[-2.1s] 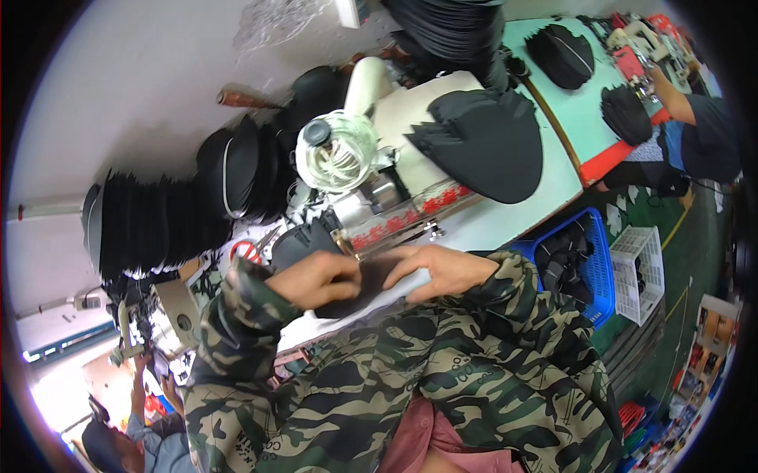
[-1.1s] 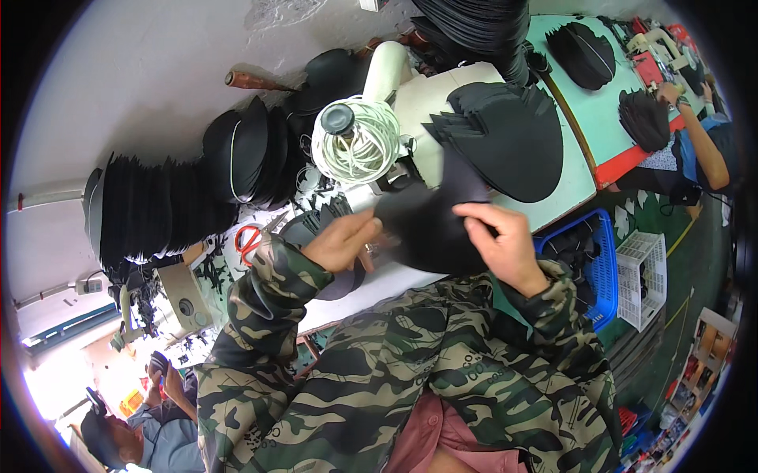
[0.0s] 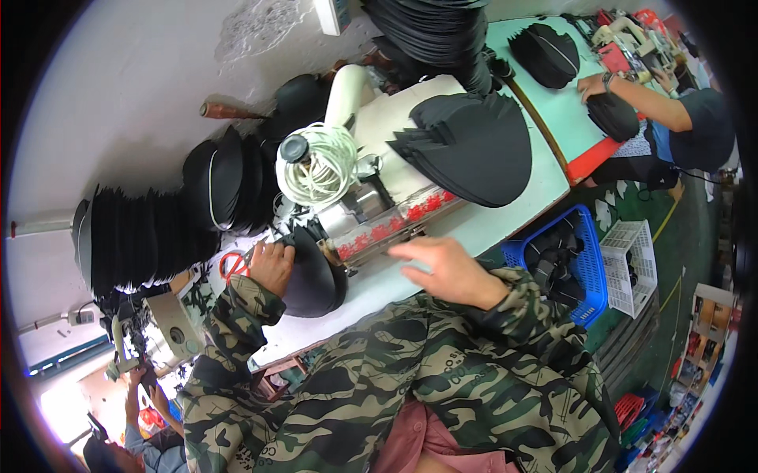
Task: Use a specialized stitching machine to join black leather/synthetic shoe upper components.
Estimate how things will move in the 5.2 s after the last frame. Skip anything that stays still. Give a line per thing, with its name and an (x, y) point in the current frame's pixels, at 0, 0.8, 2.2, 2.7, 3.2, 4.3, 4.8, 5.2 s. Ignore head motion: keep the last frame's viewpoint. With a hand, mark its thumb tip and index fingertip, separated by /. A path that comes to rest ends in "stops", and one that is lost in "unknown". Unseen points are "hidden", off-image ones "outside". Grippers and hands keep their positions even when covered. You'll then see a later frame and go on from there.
black leather shoe upper piece: (310, 279) (317, 270) (482, 146) (482, 146) (482, 146) (482, 146) hidden hidden
black leather shoe upper piece: hidden hidden (290, 289) (352, 303) (304, 278) (402, 207) (487, 150) (487, 150)
black leather shoe upper piece: hidden hidden hidden hidden hidden (332, 293) (310, 277) (367, 282)
left hand: (290, 261)/(289, 256) (321, 219)/(319, 232) (297, 253)/(297, 244) (361, 271)/(364, 269) (323, 230)/(324, 239) (352, 213)/(353, 231) (289, 260)/(288, 250) (351, 287)/(347, 278)
right hand: (410, 271)/(399, 251) (342, 278)/(327, 247) (472, 193)/(461, 170) (408, 282)/(393, 268) (343, 290)/(331, 252) (432, 203)/(430, 175) (456, 214)/(450, 189) (406, 294)/(384, 281)

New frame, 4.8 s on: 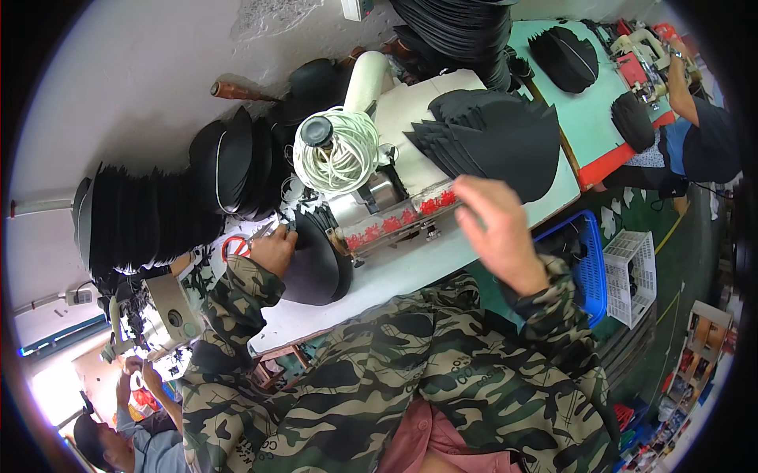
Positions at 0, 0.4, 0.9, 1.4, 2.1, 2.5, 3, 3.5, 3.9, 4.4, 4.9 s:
black leather shoe upper piece: (311, 267) (372, 276) (326, 263) (420, 224) (567, 135) (514, 150) stops
black leather shoe upper piece: hidden hidden hidden (318, 275) (318, 275) (317, 270) (323, 275) (363, 243) (413, 215) (403, 211) (392, 216)
left hand: (291, 249)/(291, 239) (355, 280)/(351, 271) (329, 218)/(328, 229) (365, 227)/(372, 230) (295, 234)/(294, 215) (297, 255)/(296, 249) (338, 229)/(335, 245) (361, 214)/(363, 220) (364, 225)/(371, 228) (355, 206)/(355, 214) (355, 207)/(355, 218)
right hand: (467, 210)/(462, 185) (410, 290)/(389, 276) (351, 271)/(342, 237) (455, 219)/(444, 207) (566, 173)/(580, 134) (426, 260)/(413, 240) (361, 279)/(349, 252) (394, 247)/(383, 228) (458, 213)/(453, 196) (434, 210)/(432, 188) (422, 208)/(422, 174)

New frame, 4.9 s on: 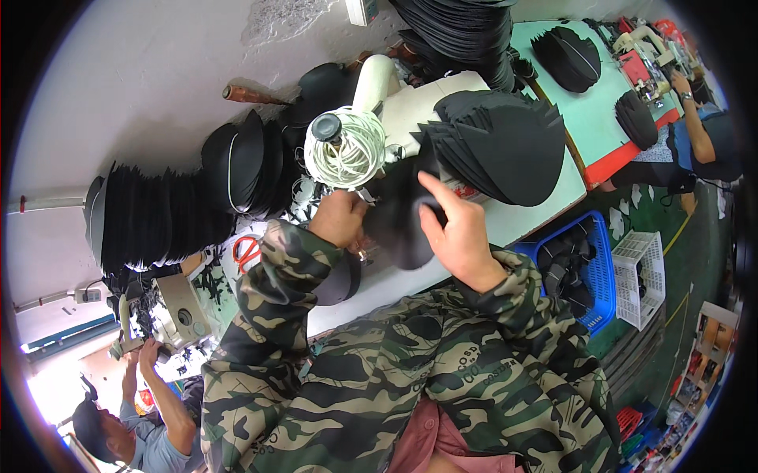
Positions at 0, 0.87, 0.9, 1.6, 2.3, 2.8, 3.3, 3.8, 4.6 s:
black leather shoe upper piece: (400, 210) (508, 125) (504, 125) (516, 134) (516, 134) (516, 134) hidden hidden hidden
black leather shoe upper piece: (336, 283) (336, 283) (323, 281) (352, 275) (370, 245) (429, 206) (499, 138) (514, 134) (514, 134)
black leather shoe upper piece: hidden hidden hidden hidden (334, 280) (334, 280) (334, 280) (330, 282) (345, 251)
left hand: (364, 206)/(364, 217) (297, 255)/(296, 234) (297, 252)/(297, 236) (357, 234)/(358, 243) (375, 215)/(375, 217) (363, 214)/(375, 218) (334, 220)/(328, 211) (320, 261)/(316, 258) (355, 212)/(351, 216)
right hand: (429, 205)/(429, 172) (470, 193)/(463, 164) (468, 198)/(462, 170) (397, 267)/(385, 243) (398, 247)/(387, 227) (460, 207)/(454, 192) (538, 146)/(553, 104) (427, 268)/(413, 249) (377, 252)/(365, 228)

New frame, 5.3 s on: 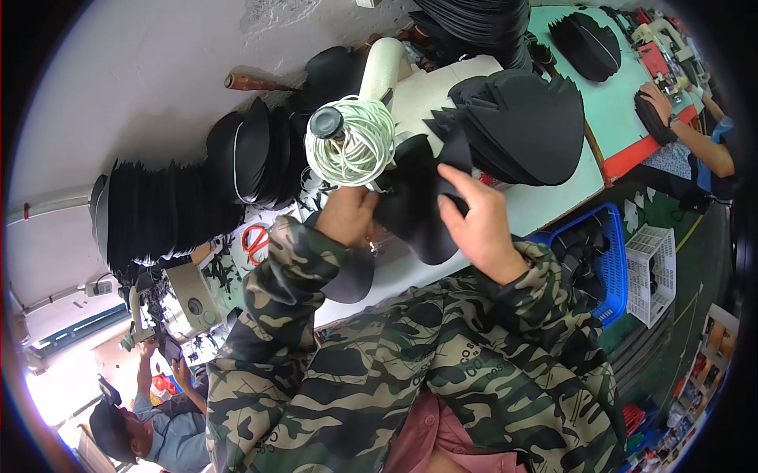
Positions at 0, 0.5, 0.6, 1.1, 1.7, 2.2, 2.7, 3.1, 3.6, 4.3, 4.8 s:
black leather shoe upper piece: (420, 199) (540, 126) (540, 126) (540, 126) (540, 126) (540, 126) (540, 126) (540, 126) hidden hidden hidden
black leather shoe upper piece: (349, 279) (344, 266) (344, 266) (392, 279) (379, 262) (363, 246) (446, 213) (437, 184) (541, 127) stops
black leather shoe upper piece: hidden hidden hidden hidden (329, 284) (329, 284) (329, 284) (329, 284) (345, 266) (369, 265) (397, 238)
left hand: (375, 194)/(376, 211) (323, 243)/(325, 226) (323, 243)/(326, 226) (371, 275)/(380, 268) (362, 227)/(368, 233) (369, 194)/(371, 202) (384, 226)/(391, 233) (381, 195)/(381, 209) (332, 242)/(332, 220) (361, 229)/(361, 241) (383, 216)/(385, 214)
right hand: (450, 197)/(450, 165) (537, 161)/(535, 133) (490, 197)/(488, 171) (439, 279)/(419, 258) (405, 254)/(393, 231) (392, 250)/(385, 223) (478, 213)/(469, 198) (470, 186)/(464, 162) (503, 192)/(494, 176) (393, 260)/(381, 237) (417, 241)/(403, 223)

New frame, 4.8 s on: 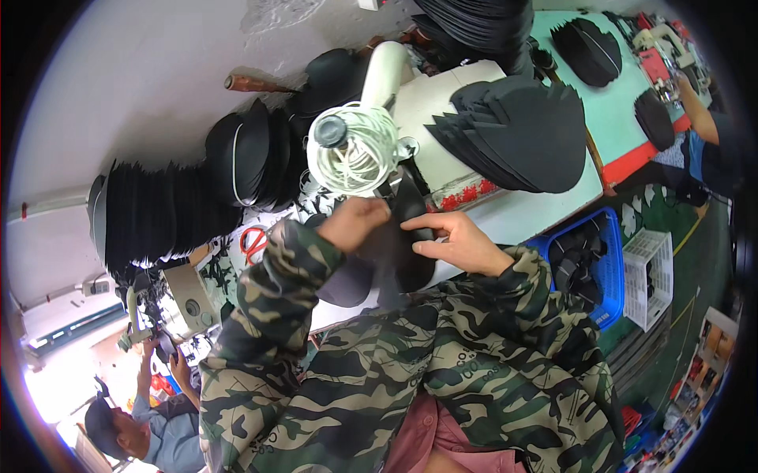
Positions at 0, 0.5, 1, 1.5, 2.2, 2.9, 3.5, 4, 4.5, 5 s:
black leather shoe upper piece: (397, 242) (424, 208) (590, 113) (547, 137) (547, 137) (547, 137) (547, 137) hidden hidden hidden
black leather shoe upper piece: (343, 286) (343, 286) (340, 273) (342, 273) (383, 264) (397, 234) (425, 201) (553, 122) (554, 142) (554, 142)
black leather shoe upper piece: hidden hidden hidden hidden hidden (347, 284) (347, 284) (338, 272) (383, 280) (369, 271)
left hand: (382, 220)/(384, 218) (374, 202)/(377, 214) (323, 234)/(325, 220) (323, 243)/(325, 236) (366, 243)/(364, 252) (385, 200)/(385, 208) (373, 203)/(373, 218) (319, 240)/(320, 224) (372, 277)/(374, 275) (359, 235)/(361, 242)
right hand: (417, 246)/(402, 227) (451, 208)/(450, 182) (585, 164)/(573, 136) (458, 250)/(450, 229) (410, 265)/(397, 242) (416, 236)/(406, 221) (453, 213)/(450, 190) (581, 176)/(569, 149) (438, 274)/(423, 265) (396, 259)/(384, 242)

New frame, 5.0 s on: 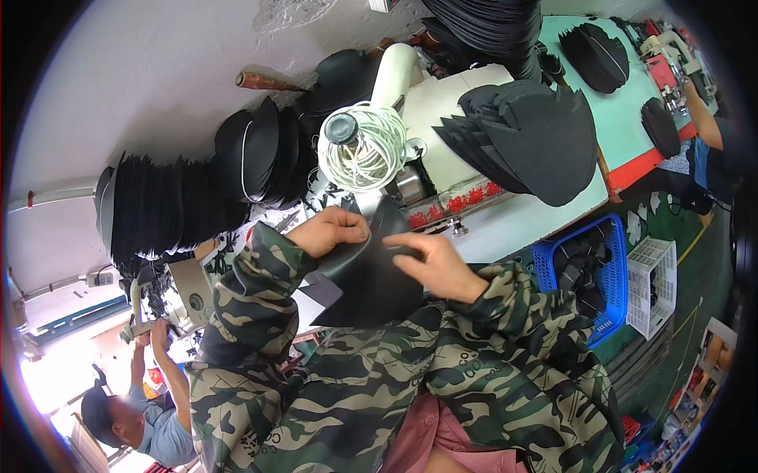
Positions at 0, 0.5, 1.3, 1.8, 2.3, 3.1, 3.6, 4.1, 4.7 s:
black leather shoe upper piece: (373, 270) (380, 284) (422, 254) (343, 254) (440, 233) (474, 184) (557, 131) (549, 140) (549, 140)
black leather shoe upper piece: hidden (364, 295) (364, 295) (364, 295) (364, 295) (364, 295) (349, 274) (347, 283) (356, 271)
left hand: (365, 233)/(367, 241) (292, 165)/(306, 175) (411, 255)/(406, 249) (354, 215)/(365, 222) (399, 222)/(406, 224) (379, 201)/(373, 210) (333, 250)/(339, 240) (328, 258)/(329, 254) (359, 223)/(366, 231)
right hand: (400, 258)/(389, 241) (413, 280)/(394, 274) (448, 261)/(434, 254) (376, 258)/(369, 233) (466, 233)/(455, 217) (499, 189)/(490, 168) (506, 194)/(509, 162) (452, 258)/(445, 235) (384, 280)/(377, 247)

